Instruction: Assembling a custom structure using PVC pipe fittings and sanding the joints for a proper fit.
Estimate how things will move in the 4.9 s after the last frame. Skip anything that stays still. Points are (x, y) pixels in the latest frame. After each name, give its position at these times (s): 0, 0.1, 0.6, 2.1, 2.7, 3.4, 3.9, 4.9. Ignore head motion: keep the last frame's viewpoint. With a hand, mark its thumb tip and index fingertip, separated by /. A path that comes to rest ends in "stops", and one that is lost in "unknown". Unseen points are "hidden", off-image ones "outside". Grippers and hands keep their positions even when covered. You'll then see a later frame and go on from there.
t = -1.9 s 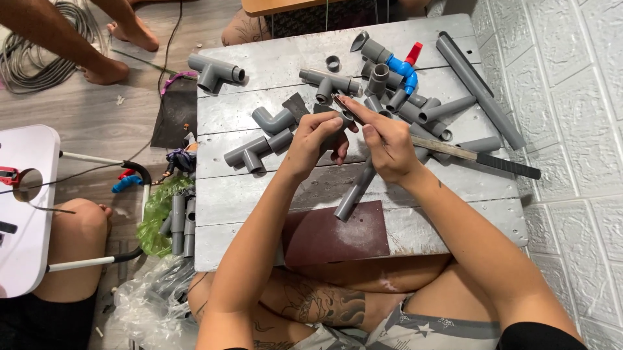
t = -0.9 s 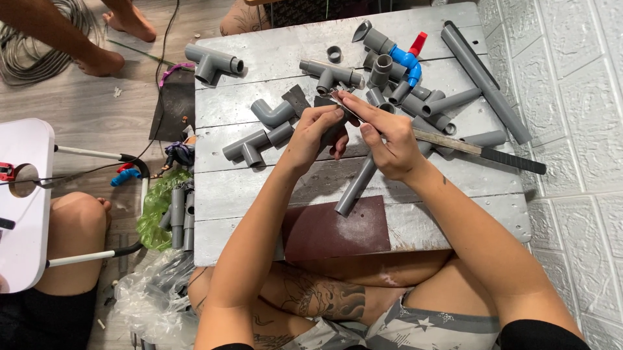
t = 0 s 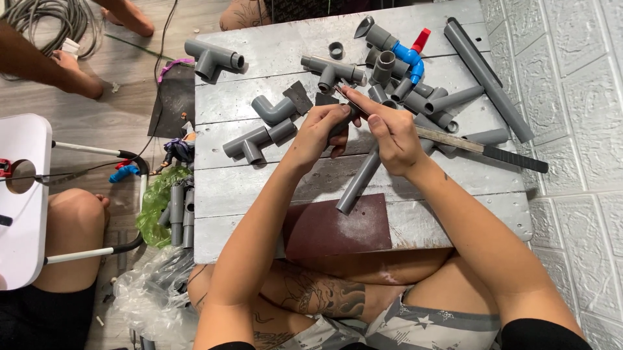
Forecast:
right hand: (374, 114)/(348, 92) (373, 115)/(347, 92) (372, 113)/(345, 92) (359, 123)/(339, 96) (367, 114)/(344, 90) (369, 113)/(344, 90) (374, 108)/(349, 86) (372, 108)/(348, 86)

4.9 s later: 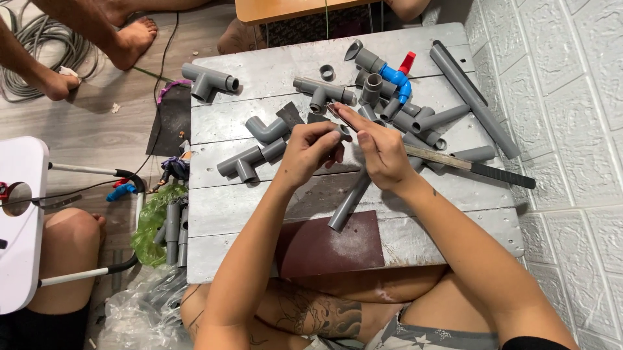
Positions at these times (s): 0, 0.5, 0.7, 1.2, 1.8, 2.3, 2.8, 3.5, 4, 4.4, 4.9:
short gray PVC pipe: (332, 139) (324, 178) (322, 186) (325, 136) (322, 136) (322, 132) (324, 134) (334, 117) (331, 122) (333, 121) (325, 113)
small folded maroon sandpaper: (342, 118) (346, 112) (343, 111) (335, 118) (334, 120) (333, 117) (336, 115) (362, 103) (356, 108) stops
left hand: (336, 134)/(345, 144) (319, 186)/(339, 189) (317, 195)/(343, 197) (332, 131)/(337, 143) (327, 124)/(332, 139) (323, 121)/(331, 136) (327, 124)/(334, 140) (342, 127)/(326, 110) (341, 125)/(340, 101) (340, 124)/(343, 103) (330, 118)/(332, 96)
right hand: (360, 128)/(336, 107) (360, 123)/(338, 101) (361, 124)/(337, 103) (354, 134)/(333, 108) (352, 137)/(332, 111) (351, 135)/(332, 108) (354, 131)/(334, 106) (356, 115)/(359, 83) (357, 116)/(347, 91) (355, 120)/(345, 86) (360, 122)/(347, 93)

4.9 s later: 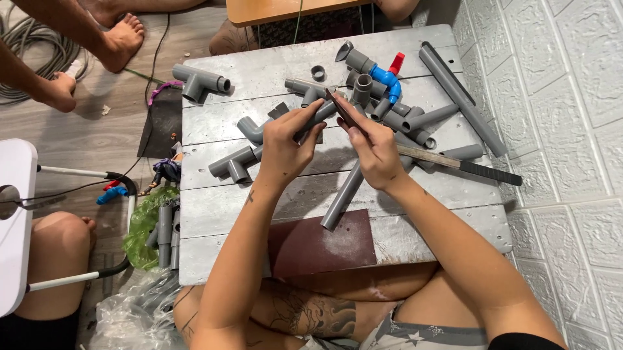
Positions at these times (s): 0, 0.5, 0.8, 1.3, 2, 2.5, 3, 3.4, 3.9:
short gray PVC pipe: (317, 117) (323, 129) (324, 130) (317, 127) (311, 119) (311, 122) (313, 122) (313, 121) (315, 128)
small folded maroon sandpaper: (344, 111) (341, 112) (339, 110) (346, 111) (336, 108) (334, 110) (339, 117) (335, 115) (332, 118)
left hand: (322, 122)/(324, 100) (330, 131)/(335, 111) (331, 134)/(335, 114) (327, 135)/(326, 111) (319, 121)/(322, 107) (318, 122)/(325, 114) (319, 122)/(326, 115) (318, 119)/(324, 114) (323, 125)/(327, 127)

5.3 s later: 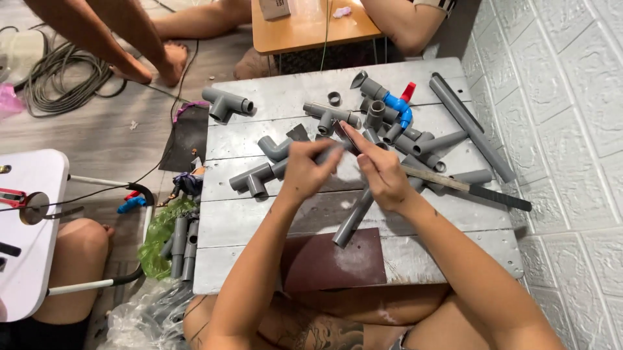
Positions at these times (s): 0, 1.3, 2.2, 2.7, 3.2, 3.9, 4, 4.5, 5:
short gray PVC pipe: (331, 151) (297, 186) (339, 192) (339, 192) (339, 192) (322, 172) (326, 167) (354, 113) (349, 120)
small folded maroon sandpaper: (348, 137) (438, 178) (456, 216) (456, 216) (456, 216) (449, 203) (446, 191) (368, 96) (363, 98)
left hand: (342, 153)/(345, 151) (297, 201)/(305, 180) (379, 249)/(388, 213) (381, 203)/(414, 175) (332, 245)/(335, 232) (306, 181)/(309, 169) (309, 178)/(311, 166) (336, 122)/(346, 115) (343, 133)/(345, 135)
right hand: (359, 156)/(346, 124) (439, 206)/(432, 187) (360, 212)/(351, 222) (411, 180)/(358, 152) (424, 246)/(430, 217) (439, 216)/(451, 210) (432, 201)/(441, 196) (370, 121)/(352, 103) (375, 128)/(356, 111)

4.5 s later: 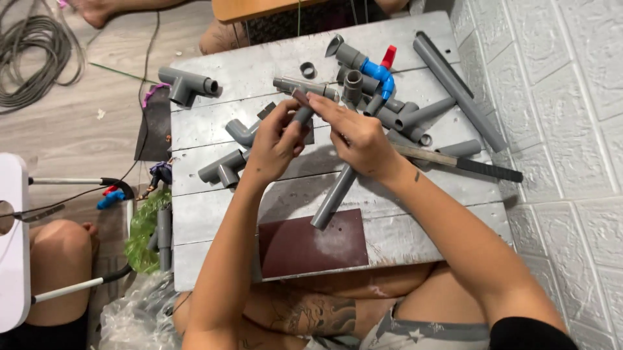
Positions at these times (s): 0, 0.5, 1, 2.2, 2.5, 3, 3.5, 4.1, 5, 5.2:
short gray PVC pipe: (298, 122) (296, 127) (303, 132) (265, 120) (250, 122) (244, 123) (283, 124) (251, 140) (273, 127) (289, 126)
small folded maroon sandpaper: (308, 102) (303, 104) (311, 92) (298, 93) (290, 103) (290, 109) (303, 106) (303, 87) (314, 92) (325, 103)
left hand: (295, 120)/(308, 109) (307, 130)/(310, 130) (315, 132)/(326, 130) (264, 114)/(279, 102) (243, 119)/(256, 104) (238, 121)/(251, 105) (299, 123)/(306, 106) (299, 143)/(288, 117) (298, 130)/(293, 113) (309, 129)/(303, 113)
right hand: (333, 116)/(306, 99) (340, 124)/(312, 108) (345, 117)/(323, 93) (343, 122)/(317, 99) (335, 129)/(311, 111) (335, 132)/(308, 112) (345, 121)/(318, 98) (348, 109)/(322, 92) (335, 118)/(321, 106) (335, 115)/(336, 80)

